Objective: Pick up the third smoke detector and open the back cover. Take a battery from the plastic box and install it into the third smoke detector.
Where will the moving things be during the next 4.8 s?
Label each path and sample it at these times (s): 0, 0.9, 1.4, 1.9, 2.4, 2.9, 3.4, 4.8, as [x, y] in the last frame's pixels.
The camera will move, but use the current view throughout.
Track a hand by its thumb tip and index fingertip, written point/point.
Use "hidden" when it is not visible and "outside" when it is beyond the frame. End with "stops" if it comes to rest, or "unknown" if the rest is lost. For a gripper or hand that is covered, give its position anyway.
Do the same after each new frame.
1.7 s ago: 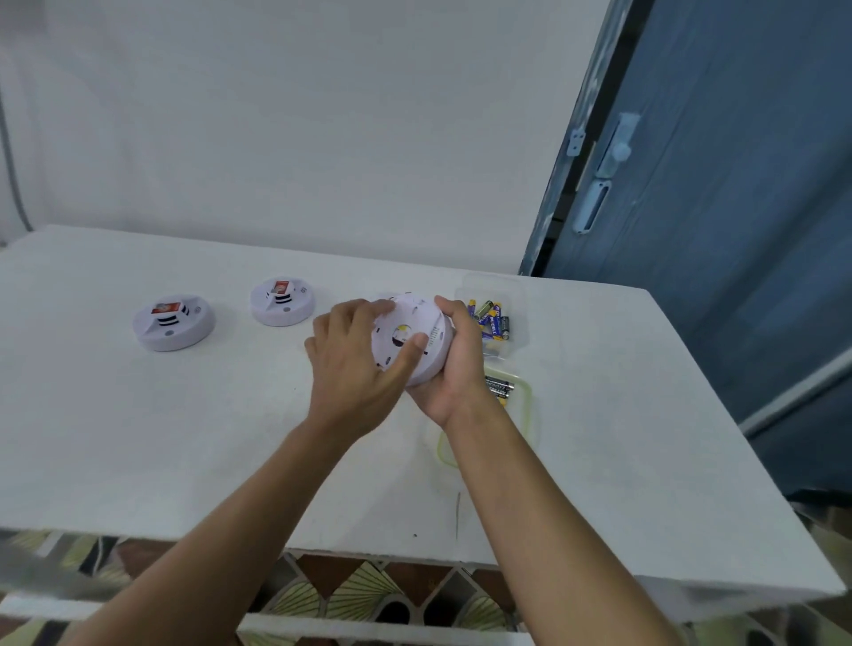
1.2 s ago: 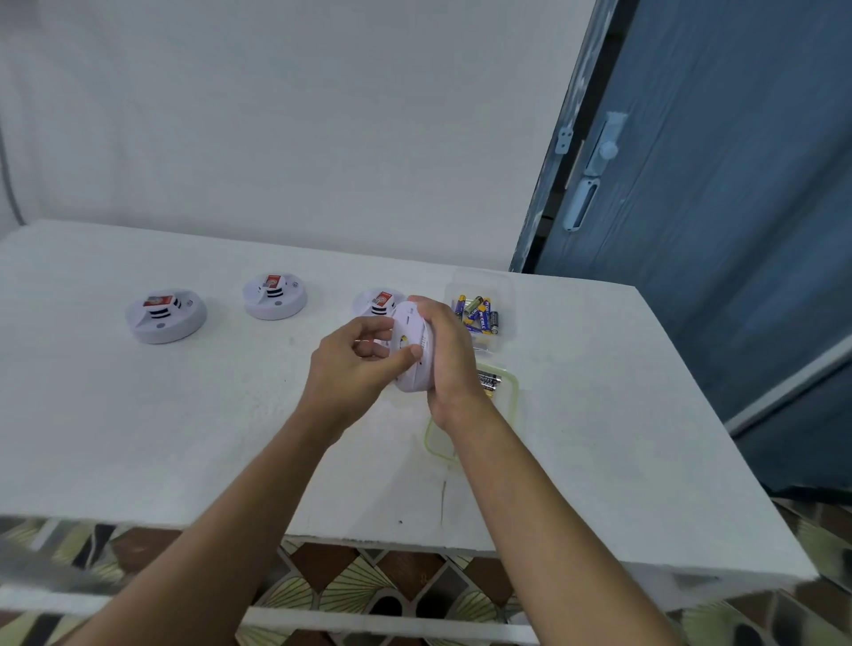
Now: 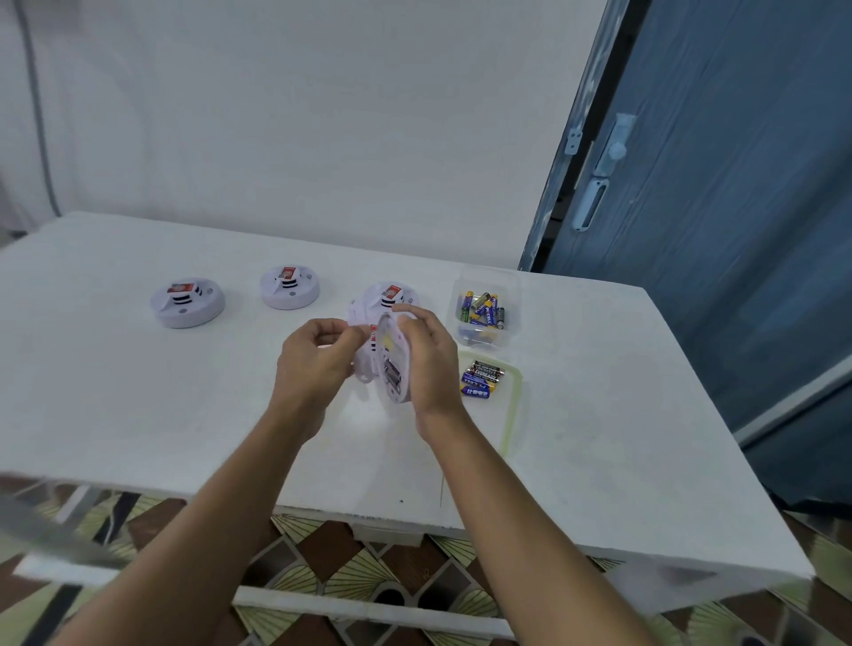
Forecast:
round white smoke detector: [394, 356] [424, 352] [463, 344] [500, 349] [528, 355] [533, 354] [523, 354] [525, 353]
white back cover plate: [362, 338] [329, 377] [313, 395] stops
black AA battery: [391, 378] [408, 373] [446, 362] [487, 366] [510, 369] [516, 368] [513, 367] [505, 359]
black AA battery: [394, 369] [414, 362] [452, 353] [493, 358] [519, 362] [525, 362] [517, 363] [515, 357]
left hand: [364, 329]/[357, 334] [357, 354]/[349, 333] [442, 350]/[440, 343] [495, 353]/[475, 348] [517, 381]/[503, 354] [525, 373]/[516, 347] [524, 373]/[505, 382] [532, 373]/[498, 352]
right hand: [399, 318]/[386, 309] [442, 319]/[420, 315] [473, 311]/[458, 303] [517, 319]/[494, 309] [543, 332]/[525, 317] [547, 330]/[534, 314] [534, 332]/[520, 319] [541, 330]/[527, 315]

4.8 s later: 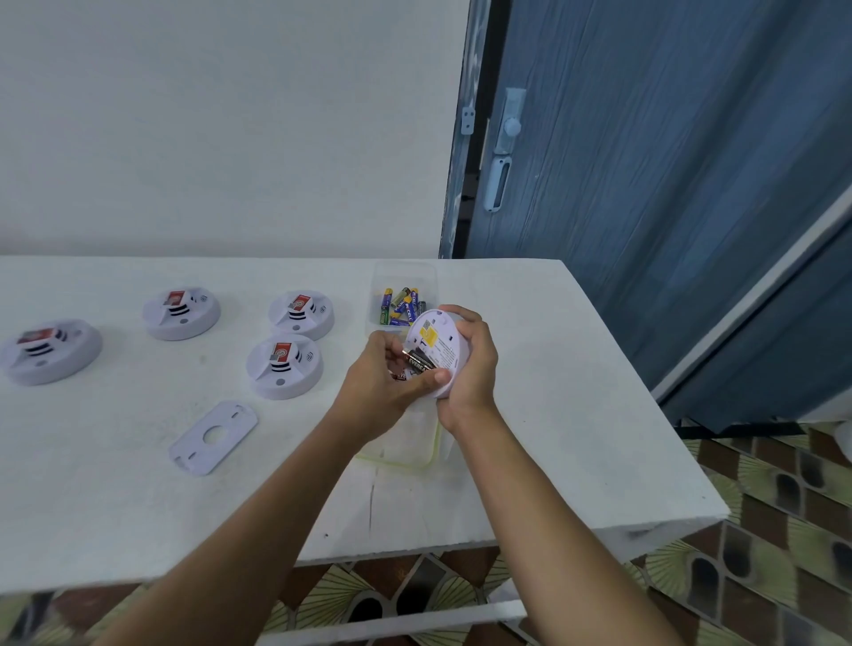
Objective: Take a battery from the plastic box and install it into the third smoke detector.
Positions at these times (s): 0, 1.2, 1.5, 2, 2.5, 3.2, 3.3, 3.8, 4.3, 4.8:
round white smoke detector: [437, 352] [450, 356] [444, 356] [443, 362] [446, 362] [453, 360] [454, 359] [475, 336] [491, 321] [495, 319]
black AA battery: [415, 362] hidden hidden hidden hidden [400, 403] stops
black AA battery: [425, 358] [432, 370] [428, 372] [431, 376] [433, 376] [396, 420] stops
left hand: [446, 372]/[409, 355] [443, 384]/[419, 326] [451, 387]/[424, 348] [437, 385]/[421, 381] [434, 390]/[441, 389] [387, 421]/[397, 413] [383, 415]/[391, 413] [420, 339]/[424, 330] [417, 294]/[408, 289] [405, 296]/[414, 289]
right hand: [450, 325]/[433, 311] [472, 327]/[450, 314] [458, 327]/[440, 316] [455, 329]/[441, 324] [461, 338]/[449, 323] [471, 330]/[457, 318] [472, 329]/[458, 318] [499, 312]/[480, 305] [516, 299]/[497, 293] [519, 297]/[500, 289]

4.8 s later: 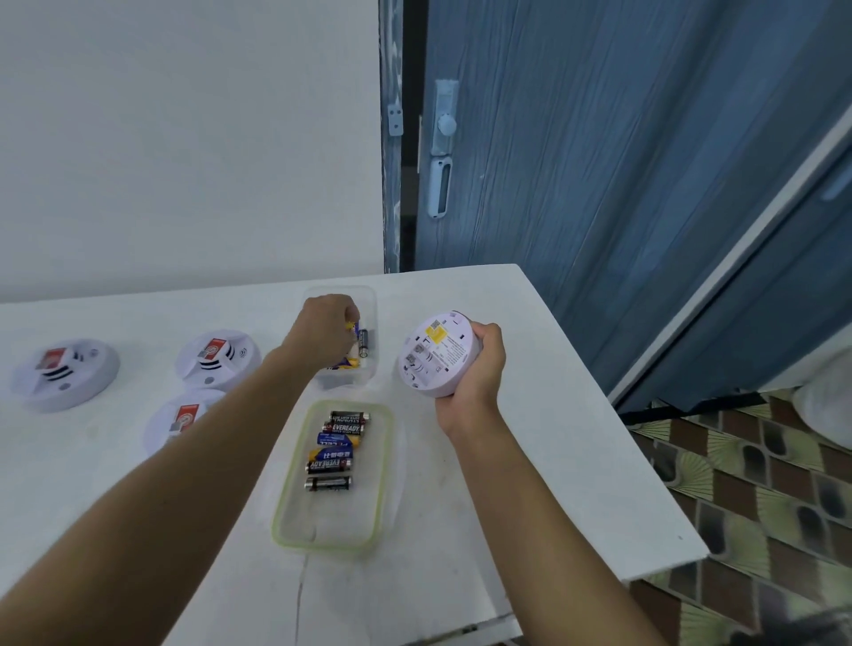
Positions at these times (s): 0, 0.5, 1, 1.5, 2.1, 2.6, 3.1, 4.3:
round white smoke detector: [439, 353] [426, 358] [426, 360] [431, 366] [440, 372] [446, 363] [444, 357] [353, 384]
blue and yellow AA battery: hidden [399, 334] [406, 362] [415, 383] [426, 378] [435, 370] [432, 362] [337, 393]
left hand: [340, 327]/[351, 318] [389, 312]/[384, 313] [400, 341]/[391, 345] [410, 357]/[407, 374] [402, 354]/[418, 374] [339, 348]/[346, 348] [351, 338]/[345, 336] [339, 418]/[325, 396]
right hand: [465, 327]/[443, 318] [454, 330]/[426, 320] [460, 336]/[433, 313] [456, 340]/[429, 322] [464, 344]/[443, 336] [474, 339]/[451, 326] [474, 334]/[450, 325] [381, 352]/[346, 339]

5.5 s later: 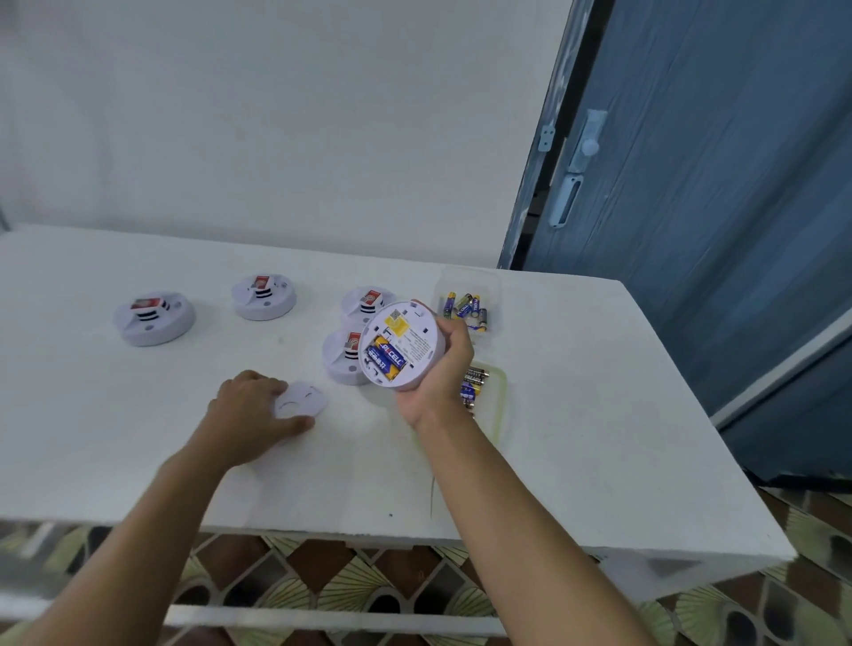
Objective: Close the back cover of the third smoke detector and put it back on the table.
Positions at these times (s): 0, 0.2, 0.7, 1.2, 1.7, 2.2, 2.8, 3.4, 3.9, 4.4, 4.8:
round white smoke detector: [402, 345] [388, 347] [376, 347] [383, 346] [385, 342] [382, 346] [383, 350] [398, 350] [389, 351] stops
white back cover plate: [296, 404] [291, 399] [349, 347] [367, 340] [372, 339] [369, 343] [374, 346] [389, 340] [376, 346] stops
left hand: [314, 418]/[282, 387] [307, 412]/[285, 383] [368, 360]/[345, 324] [385, 345]/[358, 313] [386, 347]/[362, 314] [383, 350]/[359, 316] [386, 362]/[365, 322] [366, 354]/[364, 335] [390, 350]/[369, 329] [392, 348]/[365, 334] [394, 342]/[366, 332]
right hand: [433, 318]/[404, 304] [420, 320]/[391, 311] [394, 319]/[369, 310] [401, 317]/[378, 302] [405, 313]/[383, 304] [400, 313]/[380, 307] [405, 318]/[373, 318] [410, 317]/[375, 314] [390, 315]/[368, 322] stops

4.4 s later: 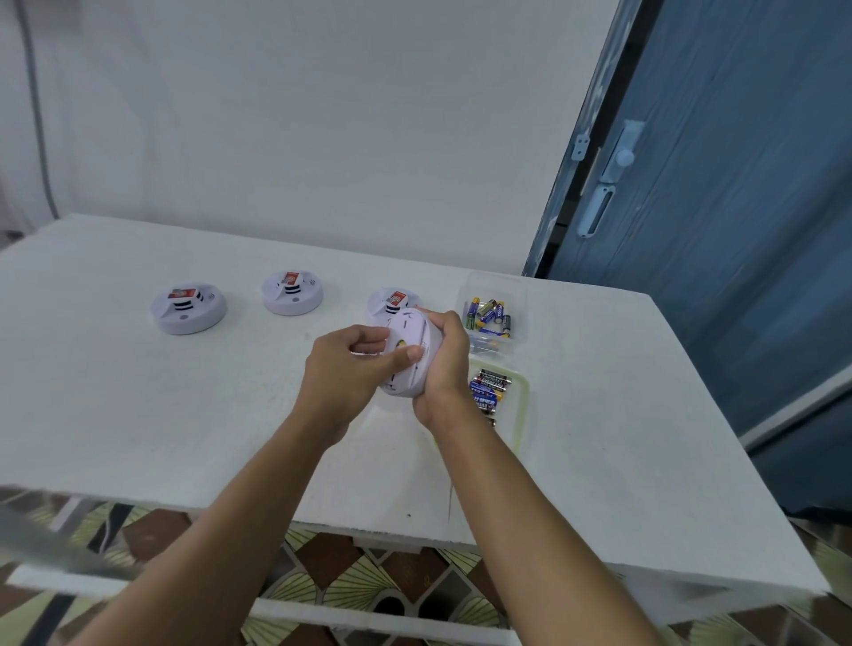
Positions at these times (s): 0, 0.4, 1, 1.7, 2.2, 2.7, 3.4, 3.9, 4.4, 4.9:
round white smoke detector: [411, 352] [413, 353] [422, 350] [421, 341] [422, 343] [425, 340] [424, 343] [421, 353] stops
white back cover plate: [402, 348] [405, 347] [410, 346] [409, 336] [412, 340] [418, 338] [416, 341] [410, 347] stops
left hand: [419, 349]/[392, 334] [421, 343]/[393, 332] [426, 339]/[394, 327] [423, 335]/[391, 316] [427, 349]/[397, 313] [433, 352]/[406, 308] [433, 351]/[403, 311] [426, 354]/[400, 331] [431, 352]/[394, 336] [418, 348]/[397, 354]
right hand: [418, 316]/[400, 320] [421, 317]/[400, 320] [437, 317]/[414, 317] [438, 310]/[418, 300] [438, 313]/[416, 300] [453, 313]/[425, 299] [448, 312]/[423, 302] [434, 318]/[410, 326] [435, 321]/[413, 328] [426, 323]/[405, 329]

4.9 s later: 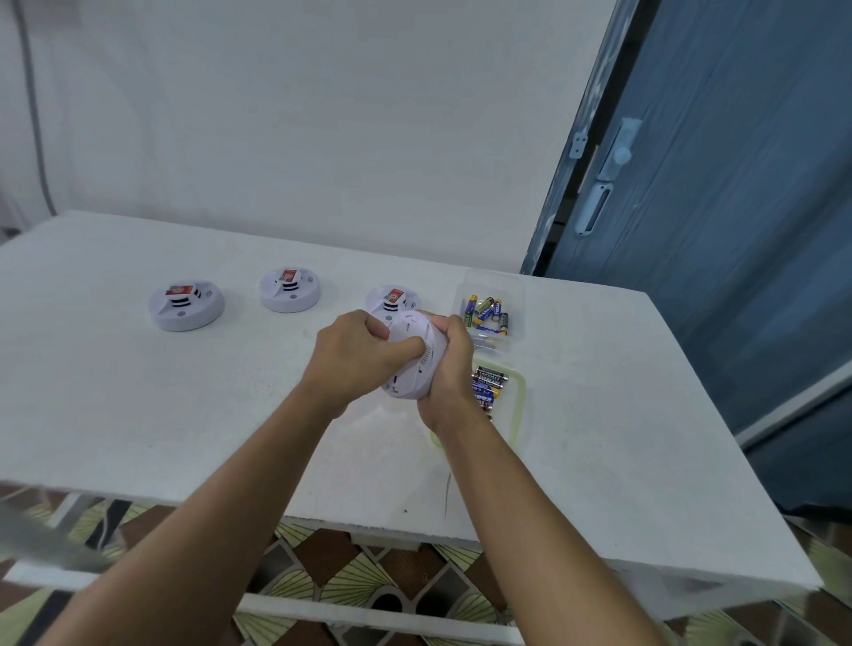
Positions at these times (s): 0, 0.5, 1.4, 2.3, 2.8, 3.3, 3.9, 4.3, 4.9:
round white smoke detector: [414, 354] [424, 348] [436, 350] [412, 324] [397, 326] [385, 327] [359, 326] [343, 323] [307, 320]
white back cover plate: [406, 349] [415, 345] [428, 346] hidden hidden hidden hidden hidden hidden
left hand: [415, 344]/[394, 351] [425, 359]/[403, 321] [402, 340]/[404, 325] [387, 322]/[393, 308] [372, 312]/[371, 313] [386, 358]/[376, 310] [359, 354]/[342, 305] [341, 350]/[328, 302] [333, 354]/[303, 298]
right hand: [423, 319]/[402, 325] [436, 316]/[408, 319] [457, 323]/[432, 323] [445, 296]/[411, 310] [425, 311]/[407, 323] [413, 312]/[406, 326] [387, 309]/[378, 322] [368, 309]/[362, 324] [333, 301]/[341, 301]

